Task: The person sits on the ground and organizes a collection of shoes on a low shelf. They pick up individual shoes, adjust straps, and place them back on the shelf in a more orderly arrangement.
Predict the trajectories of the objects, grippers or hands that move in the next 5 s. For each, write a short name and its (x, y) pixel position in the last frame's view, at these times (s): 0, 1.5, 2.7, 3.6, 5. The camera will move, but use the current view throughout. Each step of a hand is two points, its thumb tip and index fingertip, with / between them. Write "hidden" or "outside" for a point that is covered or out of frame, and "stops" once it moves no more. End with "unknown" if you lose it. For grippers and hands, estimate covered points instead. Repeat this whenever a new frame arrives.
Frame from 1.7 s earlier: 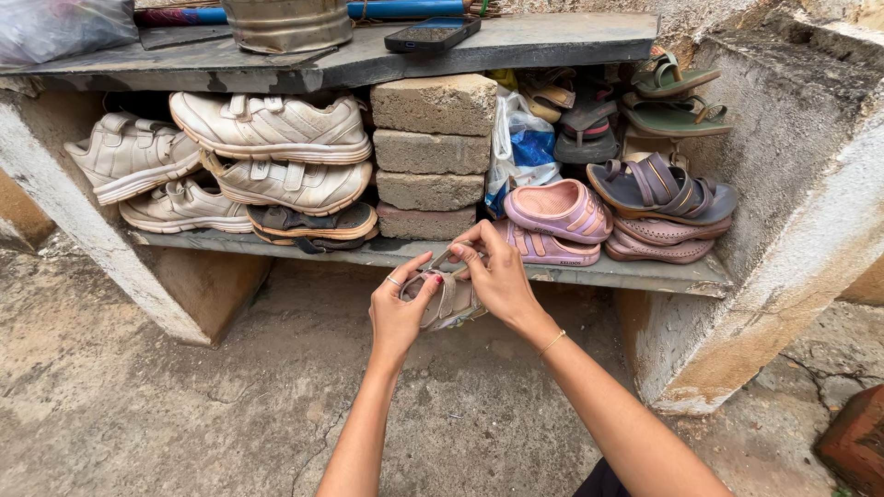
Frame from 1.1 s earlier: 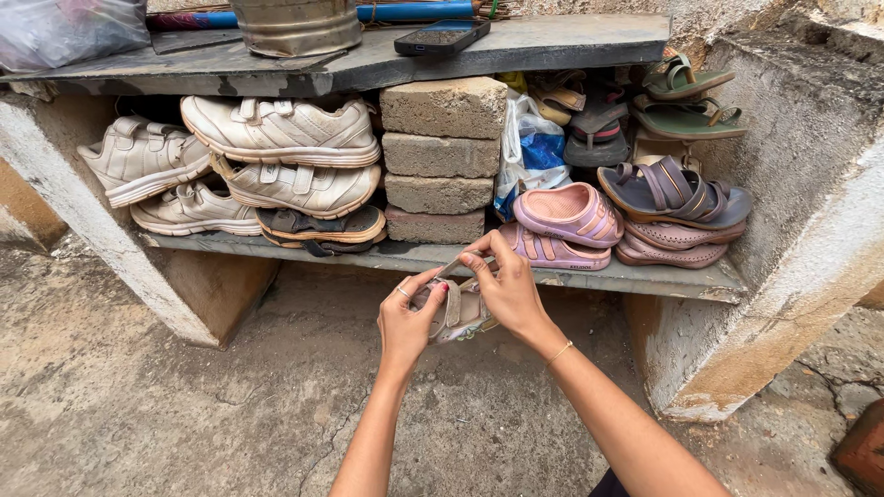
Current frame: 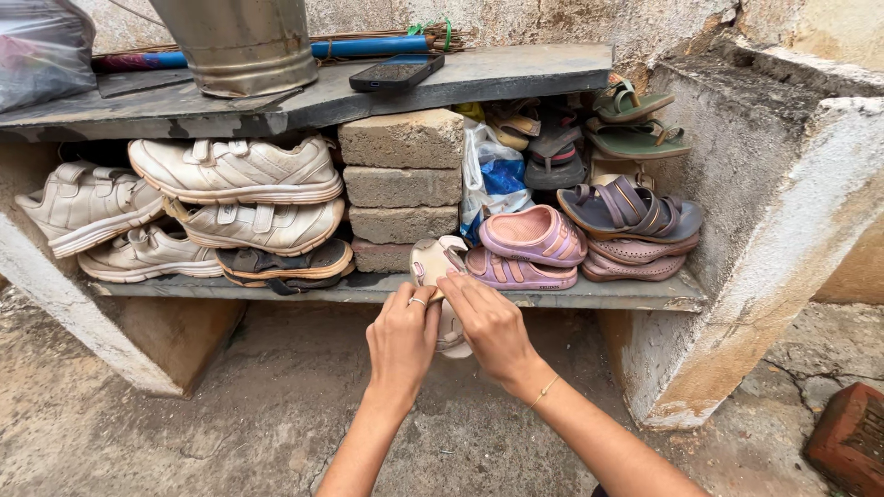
cream child's sandal with yellow and pink straps: (442, 293) (470, 294) (443, 314) (460, 358) (454, 339)
left hand: (436, 303)/(431, 289) (457, 296)/(454, 267) (423, 300)/(415, 280) (434, 321)/(465, 321) (439, 312)/(455, 296)
right hand: (469, 313)/(446, 278) (490, 249)/(482, 256) (479, 277)/(483, 276) (462, 288)/(456, 250) (469, 306)/(464, 291)

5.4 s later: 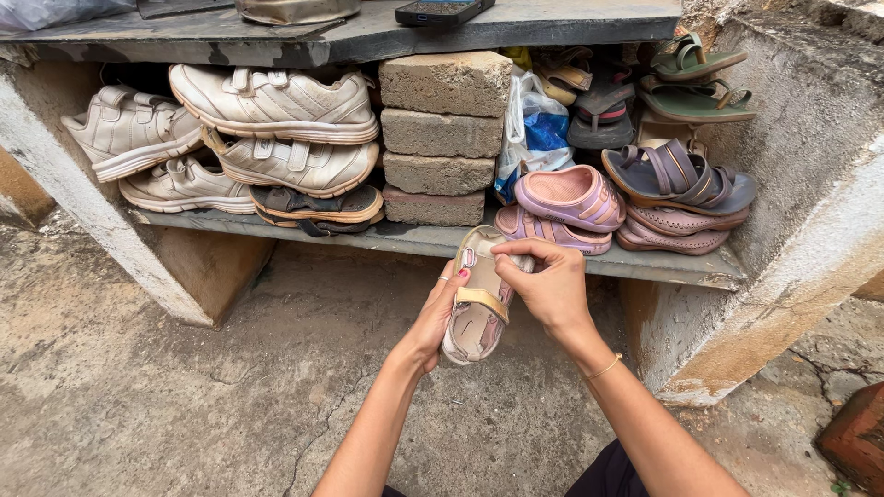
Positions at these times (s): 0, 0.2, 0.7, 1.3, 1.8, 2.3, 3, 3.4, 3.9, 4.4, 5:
cream child's sandal with yellow and pink straps: (479, 295) (478, 298) (486, 310) (477, 315) (465, 273) (457, 279) (461, 289) (452, 292) (495, 244) (561, 151) (566, 161)
left hand: (464, 268)/(478, 254) (463, 269)/(478, 256) (477, 287)/(487, 269) (481, 291)/(474, 255) (466, 264)/(441, 235) (459, 276)/(442, 250) (445, 285)/(440, 259) (441, 288)/(438, 263) (441, 242)/(434, 217) (547, 224)/(536, 174) (549, 197)/(555, 144)
right hand: (500, 260)/(496, 249) (498, 262)/(493, 253) (498, 281)/(491, 277) (485, 275)/(488, 268) (470, 258)/(479, 254) (465, 283)/(472, 273) (483, 259)/(481, 262) (476, 266)/(489, 258) (516, 223)/(514, 222) (595, 152)/(600, 144) (594, 191)/(610, 149)

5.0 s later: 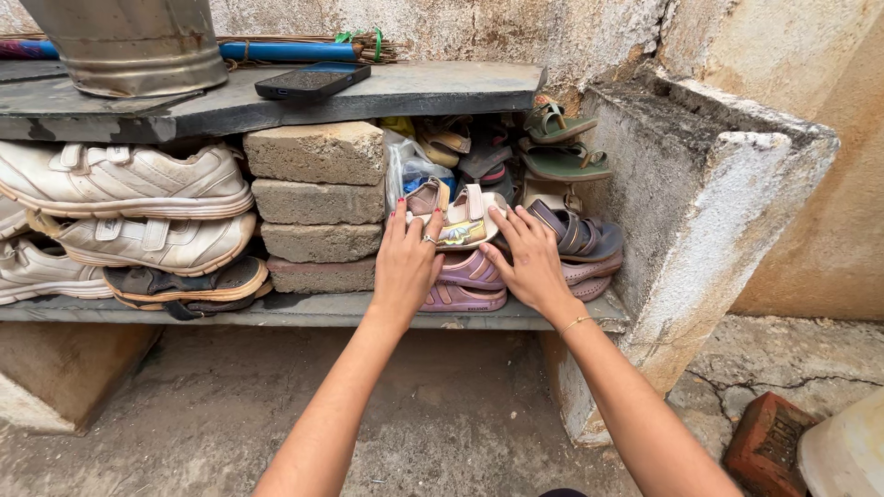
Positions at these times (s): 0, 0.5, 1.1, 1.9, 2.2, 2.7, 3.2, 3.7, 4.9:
cream child's sandal with yellow and pink straps: (453, 221) (456, 222) (450, 230) (443, 233) (437, 235) (436, 233) (438, 234) (415, 231) (402, 228)
left hand: (442, 257)/(438, 206) (426, 237)/(456, 214) (424, 261)/(446, 227) (447, 276)/(426, 234) (438, 276)/(402, 237) (444, 282)/(412, 247) (440, 274)/(397, 233) (407, 267)/(405, 221) (389, 262)/(398, 229)
right hand: (483, 248)/(493, 207) (523, 249)/(515, 214) (530, 240)/(531, 204) (500, 246)/(501, 212) (469, 202)/(471, 188) (461, 190)/(459, 186) (494, 254)/(501, 241) (472, 280)/(483, 243) (478, 288)/(486, 244)

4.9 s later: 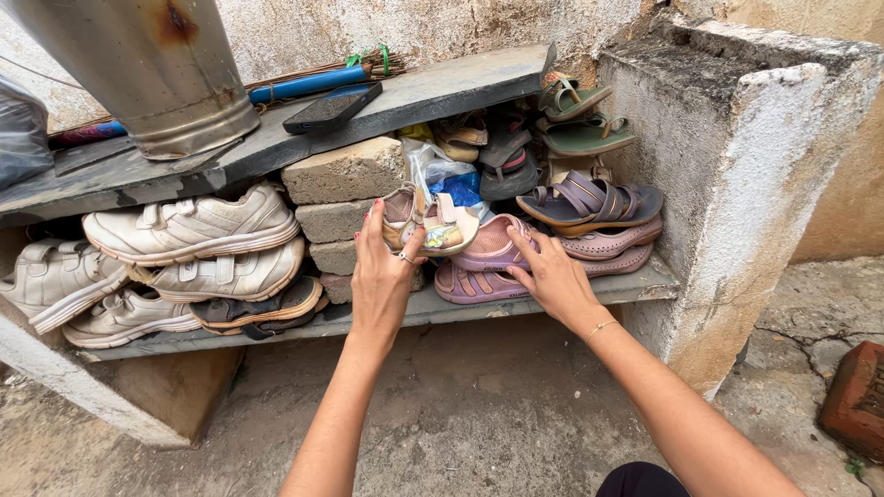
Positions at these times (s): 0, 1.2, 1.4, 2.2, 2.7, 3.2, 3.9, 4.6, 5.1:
cream child's sandal with yellow and pink straps: (428, 225) (472, 223) stops
cream child's sandal with yellow and pink straps: (460, 137) (460, 137) (460, 137) (460, 137) (460, 137) (460, 137) (458, 140) (457, 199) (395, 352)
left hand: (421, 257)/(423, 226) (515, 274)/(524, 226) (515, 279)/(522, 226) (517, 233)/(518, 201) (517, 231)/(501, 200) (506, 259)/(499, 216) (455, 235)/(435, 180) (411, 243)/(422, 221) (412, 360)/(389, 327)
right hand: (510, 271)/(510, 227) (556, 236)/(562, 193) (590, 239)/(586, 207) (574, 246)/(606, 202) (574, 242)/(610, 211) (561, 235)/(602, 179) (469, 157)/(474, 129) (470, 268)/(460, 260) (440, 346)/(438, 319)

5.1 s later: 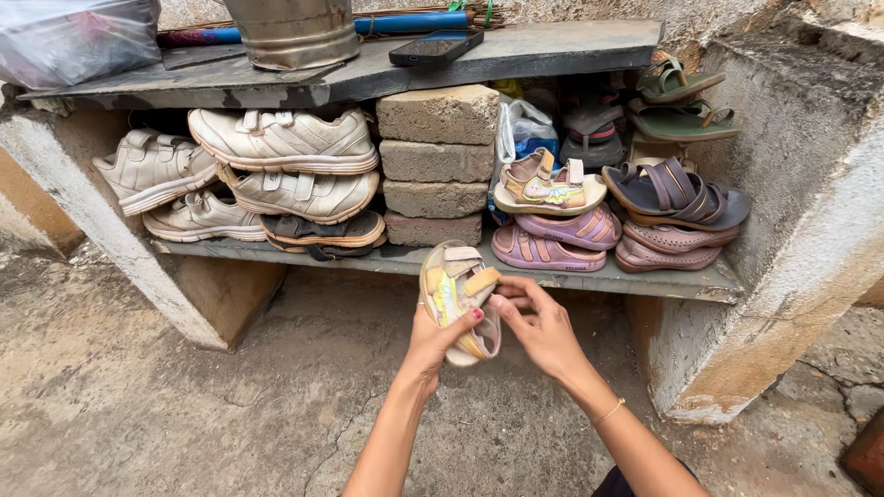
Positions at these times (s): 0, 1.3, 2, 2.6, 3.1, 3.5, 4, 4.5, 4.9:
cream child's sandal with yellow and pink straps: (460, 301) (499, 402) (507, 411) (504, 382) (492, 352) (491, 346) (496, 350) (486, 348) (486, 352)
left hand: (477, 312)/(453, 277) (504, 423)/(476, 373) (491, 386)/(504, 402) (501, 365)/(511, 368) (494, 340)/(500, 351) (487, 348)/(479, 365) (493, 344)/(490, 352) (495, 359)/(493, 360) (494, 360)/(486, 366)
right hand: (503, 305)/(504, 279) (551, 384)/(540, 390) (515, 425)/(514, 430) (516, 406)/(511, 394) (506, 378)/(510, 364) (508, 364)/(528, 351) (508, 366)/(528, 352) (502, 370)/(521, 358) (493, 376)/(512, 361)

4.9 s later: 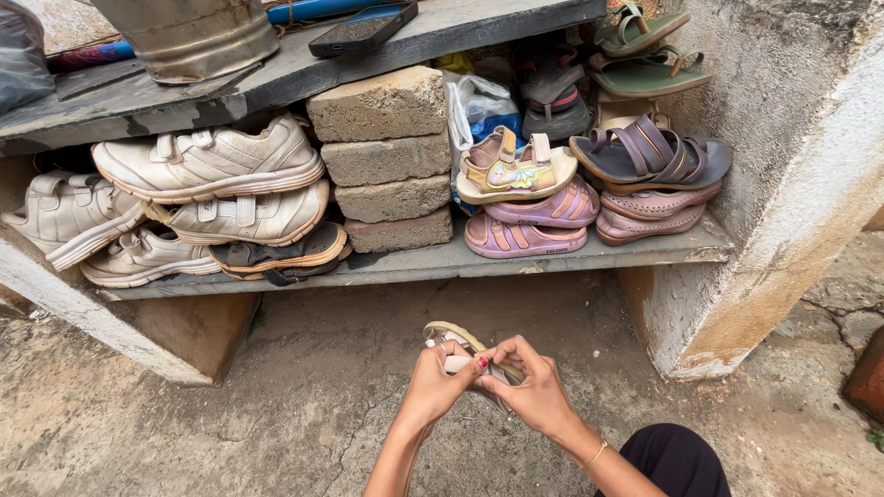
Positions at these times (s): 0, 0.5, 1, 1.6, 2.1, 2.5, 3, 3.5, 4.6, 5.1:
cream child's sandal with yellow and pink straps: (470, 356) (474, 364) (484, 367) (472, 381) (476, 380) (487, 394) (498, 390) (491, 399) (487, 367) (485, 345)
left hand: (481, 361)/(474, 369) (482, 353)/(476, 348) (489, 362)/(481, 352) (471, 367)/(465, 351) (475, 368)/(473, 353) (468, 361)/(471, 348) (493, 375)/(486, 359) (483, 376)/(479, 362) (487, 353)/(483, 334) (477, 327)/(468, 318)
right hand: (481, 380)/(499, 361) (485, 350)/(486, 360) (504, 334)/(503, 345) (477, 390)/(474, 364) (490, 354)/(479, 349) (487, 356)/(483, 347) (488, 356)/(488, 350) (499, 343)/(501, 340) (504, 353)/(493, 326) (485, 332)/(477, 308)

